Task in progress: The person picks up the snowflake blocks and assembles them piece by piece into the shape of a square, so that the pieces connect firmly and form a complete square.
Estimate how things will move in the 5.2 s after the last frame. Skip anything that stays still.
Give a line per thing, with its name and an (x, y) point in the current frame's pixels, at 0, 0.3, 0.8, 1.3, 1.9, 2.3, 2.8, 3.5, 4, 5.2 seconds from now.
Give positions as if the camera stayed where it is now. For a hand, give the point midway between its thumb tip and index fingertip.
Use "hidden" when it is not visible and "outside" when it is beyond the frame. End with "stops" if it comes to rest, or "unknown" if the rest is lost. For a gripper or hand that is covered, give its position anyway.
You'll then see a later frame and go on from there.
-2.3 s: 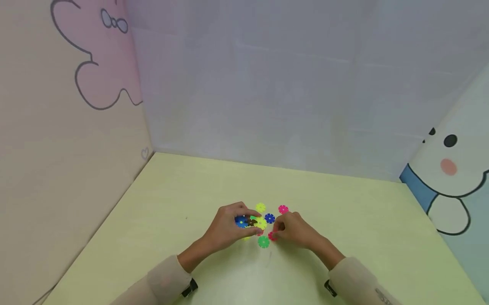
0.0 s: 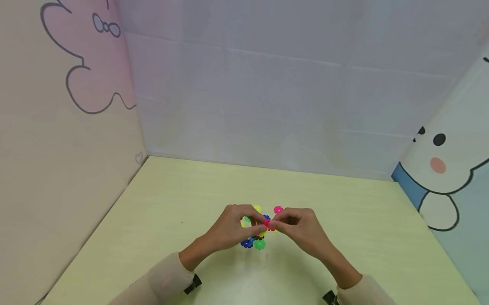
dark blue snowflake block: (247, 243) (247, 246) (249, 247) (250, 248) (259, 245) (261, 243) (264, 235) (263, 237) (258, 240) (251, 245)
brown snowflake block: (258, 237) (255, 238) (254, 236) (254, 237) (260, 232) (262, 232) (264, 228) hidden hidden (253, 235)
pink snowflake block: (268, 225) (264, 224) (261, 221) (261, 222) (261, 219) (263, 221) (264, 220) (264, 221) (261, 222) (252, 220)
purple snowflake block: hidden hidden (280, 219) (285, 219) (277, 220) (276, 221) (275, 221) (274, 222) (272, 222) (264, 220)
left hand: (266, 227) (260, 228) (256, 225) (256, 225) (258, 222) (261, 223) (262, 226) (268, 222) (270, 225) (261, 222)
right hand: (269, 225) (272, 212) (281, 220) (286, 222) (278, 223) (276, 224) (275, 224) (274, 224) (271, 223) (280, 226)

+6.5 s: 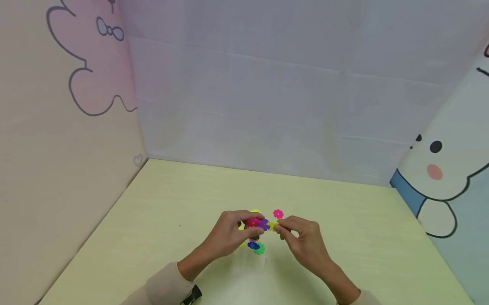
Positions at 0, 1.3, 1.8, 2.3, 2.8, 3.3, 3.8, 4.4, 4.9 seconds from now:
dark blue snowflake block: (254, 246) (246, 246) (246, 245) (250, 238) (253, 236) (257, 234) (259, 236) (248, 243) (238, 248)
purple snowflake block: (264, 225) (257, 220) (257, 220) (259, 216) (262, 218) (263, 220) (263, 223) (256, 228) (244, 227)
yellow snowflake block: (273, 226) (267, 220) (268, 221) (271, 217) (272, 219) (273, 221) (274, 223) (266, 229) (254, 226)
pink snowflake block: (278, 213) (278, 214) (280, 216) (284, 219) (284, 222) (283, 223) (282, 225) (276, 230) (264, 227)
left hand: (264, 226) (259, 222) (259, 223) (262, 219) (264, 220) (265, 222) (266, 225) (274, 233) (261, 232)
right hand: (273, 229) (278, 213) (280, 217) (285, 222) (284, 224) (282, 225) (281, 228) (275, 232) (272, 216)

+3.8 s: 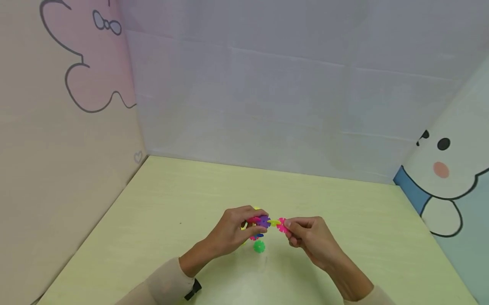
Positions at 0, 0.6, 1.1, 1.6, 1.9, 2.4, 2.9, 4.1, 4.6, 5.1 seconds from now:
dark blue snowflake block: (259, 236) (248, 242) (239, 247) (240, 251) (238, 250) (240, 249) (239, 252) (250, 258) (273, 269) (285, 292)
light blue snowflake block: hidden hidden hidden hidden hidden hidden hidden (246, 257) (265, 267) (274, 291)
brown snowflake block: hidden hidden hidden hidden hidden hidden hidden (242, 247) (258, 262) (264, 288)
yellow snowflake block: hidden hidden hidden hidden hidden hidden hidden hidden (250, 258) (254, 286)
pink snowflake block: (254, 220) hidden hidden hidden hidden hidden hidden hidden (241, 252) (243, 281)
purple snowflake block: (264, 222) (256, 227) (244, 226) (245, 228) (243, 226) (243, 223) (244, 225) hidden (247, 249) (247, 274)
yellow snowflake block: (274, 223) (266, 228) (254, 225) (255, 228) (253, 225) (253, 222) (254, 225) hidden hidden (252, 268)
pink snowflake block: (283, 225) (277, 230) (264, 227) (265, 230) (263, 227) (264, 223) (264, 227) (266, 229) (260, 245) (253, 262)
dark blue snowflake block: (267, 224) (267, 224) (267, 224) (267, 220) (272, 224) (278, 225) (276, 228) (275, 229) (268, 232) (259, 254)
left hand: (267, 225) (275, 233) (262, 231) (263, 233) (262, 230) (262, 225) (263, 230) (264, 229) (265, 234) (254, 256)
right hand: (282, 227) (276, 232) (273, 215) (266, 223) (273, 225) (279, 227) (275, 231) (275, 230) (268, 231) (259, 225)

